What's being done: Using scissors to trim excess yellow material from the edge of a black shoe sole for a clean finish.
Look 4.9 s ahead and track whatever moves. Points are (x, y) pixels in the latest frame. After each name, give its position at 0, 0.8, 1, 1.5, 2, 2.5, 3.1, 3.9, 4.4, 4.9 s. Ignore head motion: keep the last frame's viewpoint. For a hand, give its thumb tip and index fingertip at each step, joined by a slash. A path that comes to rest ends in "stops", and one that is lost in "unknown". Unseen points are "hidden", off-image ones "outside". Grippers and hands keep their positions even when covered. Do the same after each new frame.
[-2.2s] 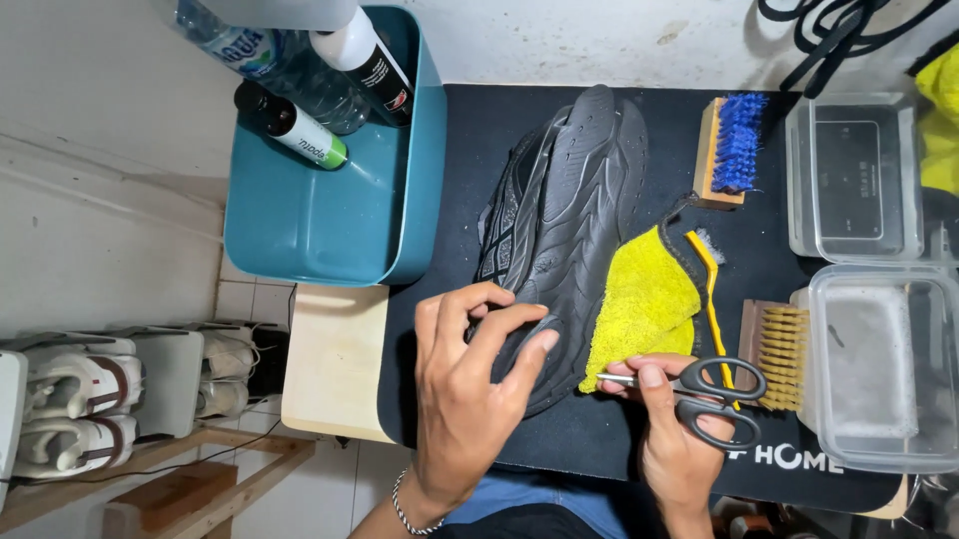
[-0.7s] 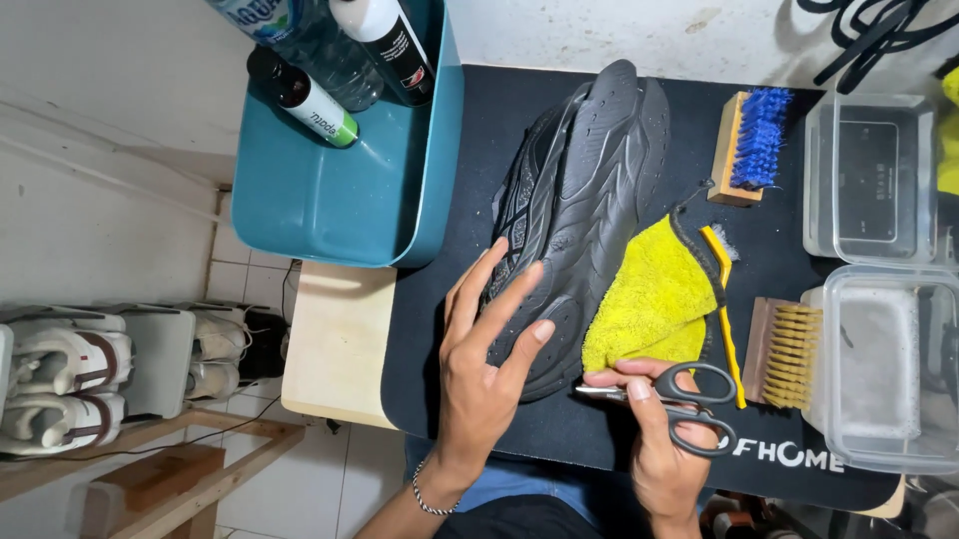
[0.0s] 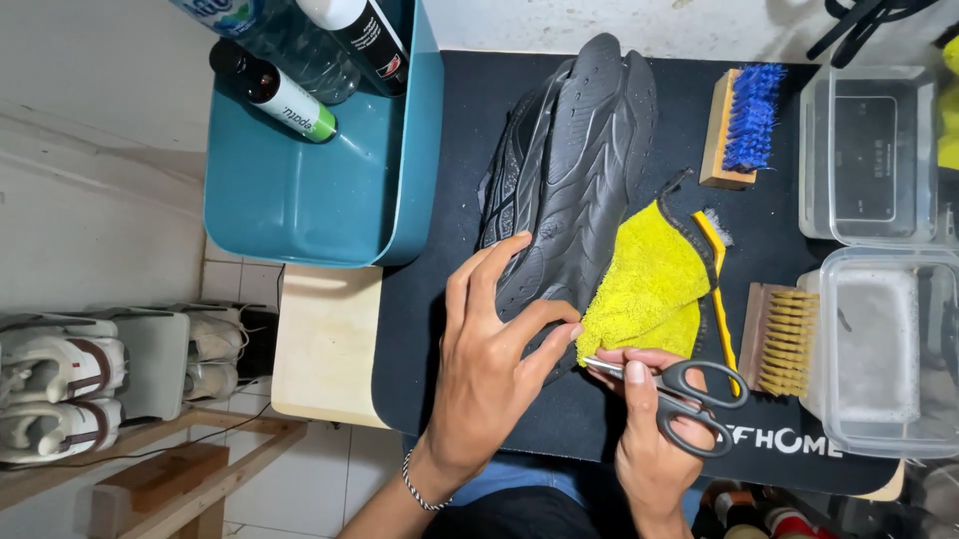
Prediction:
black sneaker: (569, 195) (558, 196) (558, 210) (539, 201) (540, 197) (543, 197) (548, 208) (557, 210) stops
gray-handled scissors: (674, 394) (660, 384) (671, 368) (702, 368) (694, 368) (689, 370) (682, 373) (683, 378) (700, 383) (711, 389)
left hand: (571, 319)/(569, 319) (563, 321)/(567, 318) (555, 317)/(491, 230) (481, 291)/(465, 223) (482, 288)/(467, 222) (487, 289)/(471, 223) (413, 300)/(483, 236) (515, 382)/(496, 410) (571, 410)/(567, 389) (603, 366)/(595, 364)
right hand: (635, 364)/(627, 360) (616, 358)/(613, 355) (633, 344)/(622, 340) (673, 343)/(660, 338) (663, 341)/(653, 341) (656, 344)/(646, 341) (650, 349)/(635, 341) (651, 352)/(639, 346) (665, 354)/(655, 351) (681, 360)/(667, 354)

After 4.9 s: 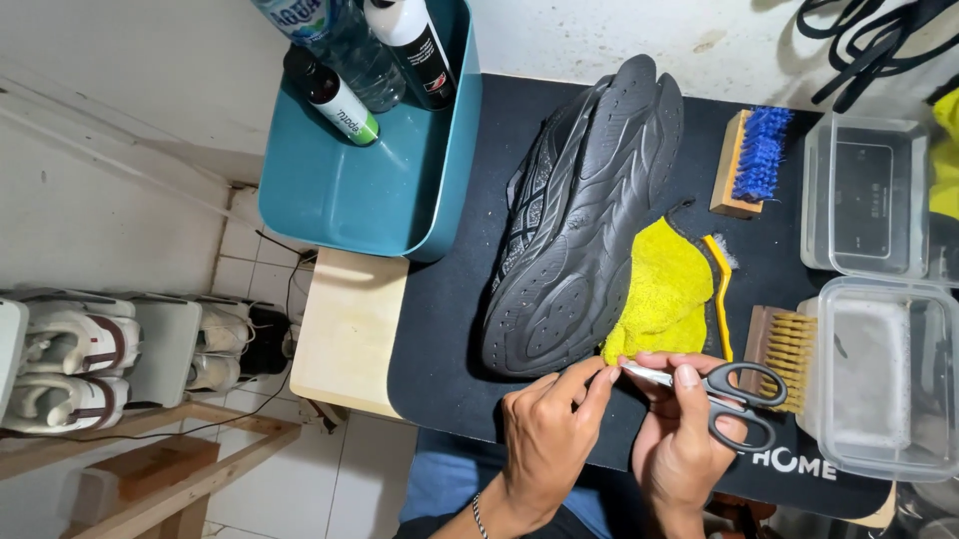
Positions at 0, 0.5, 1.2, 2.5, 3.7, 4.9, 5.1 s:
gray-handled scissors: (712, 395) (676, 399) (645, 400) (676, 352) (675, 348) (668, 355) (654, 372)
left hand: (612, 368)/(604, 366) (576, 367)/(584, 365) (491, 340)/(480, 322) (496, 343)/(492, 329) (527, 346)/(492, 306) (539, 352)/(501, 326) (542, 357)/(506, 328)
right hand: (684, 367)/(671, 361) (649, 384)/(634, 365) (607, 379)/(598, 358) (634, 315)/(633, 314) (645, 315)/(634, 312) (629, 320)/(627, 323) (617, 330)/(623, 329)

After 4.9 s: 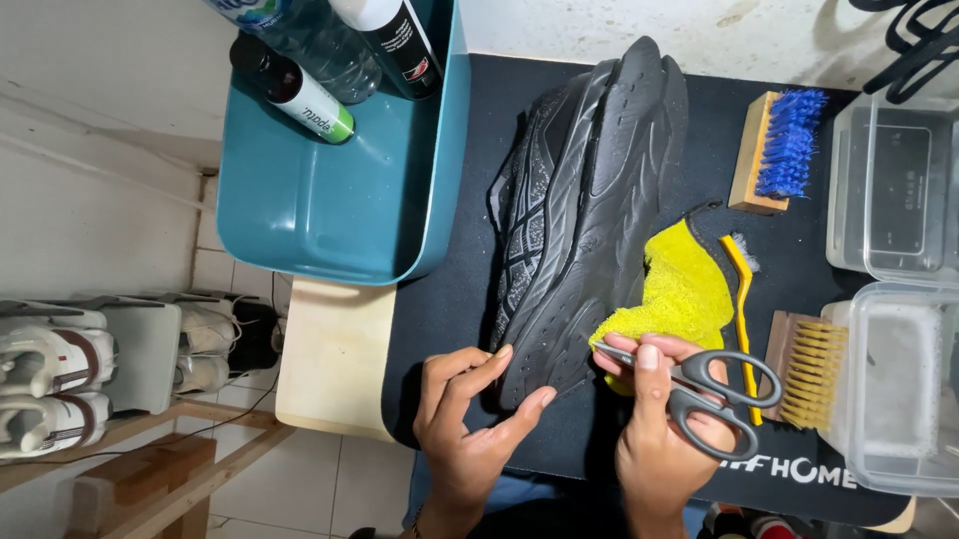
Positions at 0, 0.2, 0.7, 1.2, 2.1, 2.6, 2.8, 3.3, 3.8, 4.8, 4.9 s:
gray-handled scissors: (694, 386) (678, 406) (698, 342) (706, 377) (695, 388) (702, 391) (700, 395) (699, 384) (691, 405) (694, 401) (684, 400)
left hand: (548, 381)/(505, 357) (551, 386)/(511, 359) (550, 387)/(510, 358) (518, 388)/(484, 344) (534, 395)/(499, 350) (543, 397)/(507, 349) (546, 398)/(510, 354) stops
right hand: (648, 346)/(645, 348) (635, 358)/(641, 355) (648, 317)/(635, 320) (668, 350)/(655, 338) (645, 351)/(639, 343) (663, 349)/(654, 349) (649, 353)/(649, 354) (653, 348)/(641, 339) (634, 377)/(629, 373) (644, 362)/(645, 361) (636, 363)/(625, 364)

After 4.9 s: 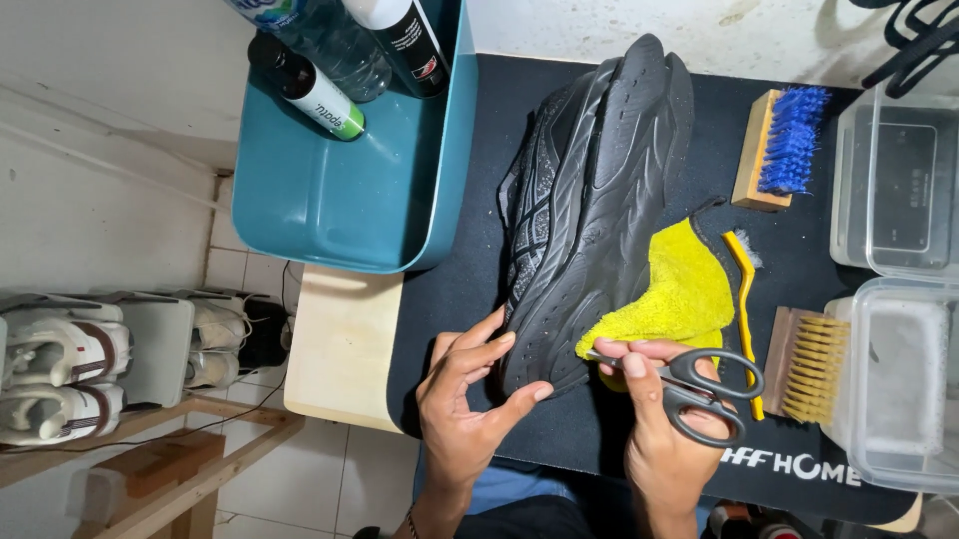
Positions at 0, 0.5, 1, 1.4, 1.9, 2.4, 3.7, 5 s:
gray-handled scissors: (682, 386) (672, 392) (656, 418) (677, 371) (672, 393) (670, 399) (690, 396) (681, 397)
left hand: (553, 387)/(511, 339) (554, 386)/(509, 341) (558, 395)/(518, 351) (562, 392)/(522, 347) (554, 391)/(516, 345) (560, 393)/(518, 345) (527, 382)/(495, 337) (552, 393)/(511, 343)
right hand: (635, 350)/(625, 352) (622, 356)/(619, 357) (598, 363)/(598, 365) (629, 346)/(619, 345) (629, 366)/(619, 362) (623, 369)/(614, 365) (644, 365)/(636, 359) (628, 362)/(627, 363)

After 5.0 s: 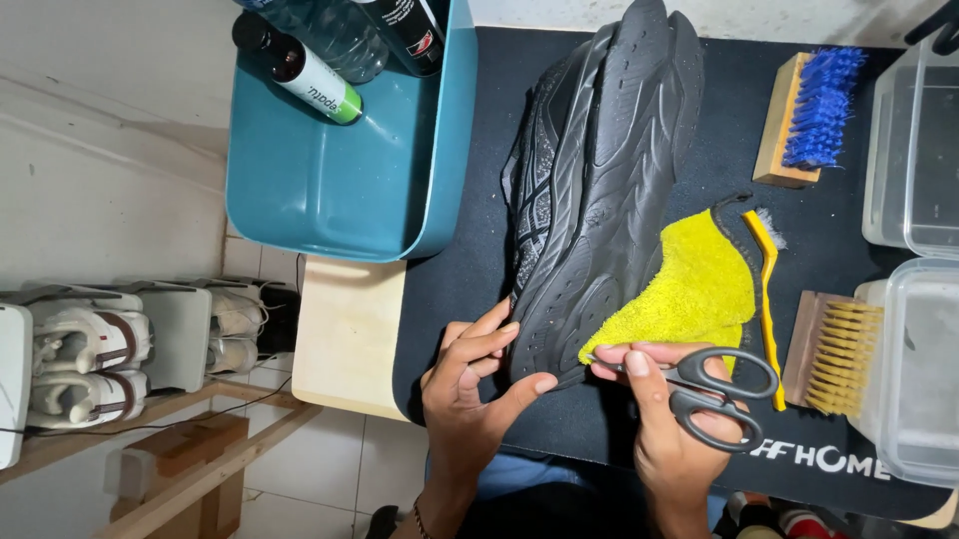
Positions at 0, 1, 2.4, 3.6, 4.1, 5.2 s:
gray-handled scissors: (692, 388) (695, 388) (690, 395) (700, 398) (682, 402) (725, 377)
left hand: (556, 383)/(513, 331) (565, 387)/(519, 335) (566, 390)/(522, 334) (567, 385)/(522, 335) (568, 387)/(523, 337) (575, 398)/(531, 339)
right hand: (636, 351)/(635, 352) (640, 349)/(636, 349) (633, 357)/(631, 356) (648, 355)/(649, 357) (622, 363)/(619, 364) (683, 352)/(681, 351)

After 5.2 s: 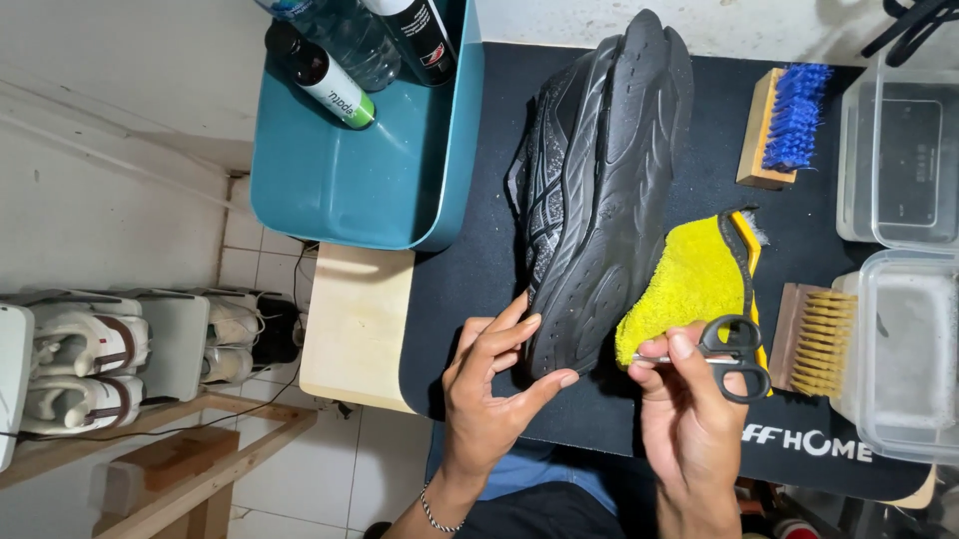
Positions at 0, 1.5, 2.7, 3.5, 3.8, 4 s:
black sneaker: (599, 195) (606, 194) (593, 176) (586, 195) (586, 217) (586, 217)
gray-handled scissors: (715, 359) (692, 341) (636, 390) (654, 342) (715, 346) (736, 341)
yellow microfiber cloth: (689, 284) (682, 272) (664, 285) (660, 273) (680, 284) (688, 275)
left hand: (576, 380)/(535, 323) (591, 381)/(550, 324) (555, 362)/(542, 321) (575, 389)/(534, 324) (570, 381)/(517, 337) (567, 380)/(515, 349)
right hand: (676, 337)/(674, 337) (645, 320)/(633, 315) (572, 341)/(567, 341) (597, 323)/(589, 323) (683, 326)/(678, 318) (716, 325)/(708, 311)

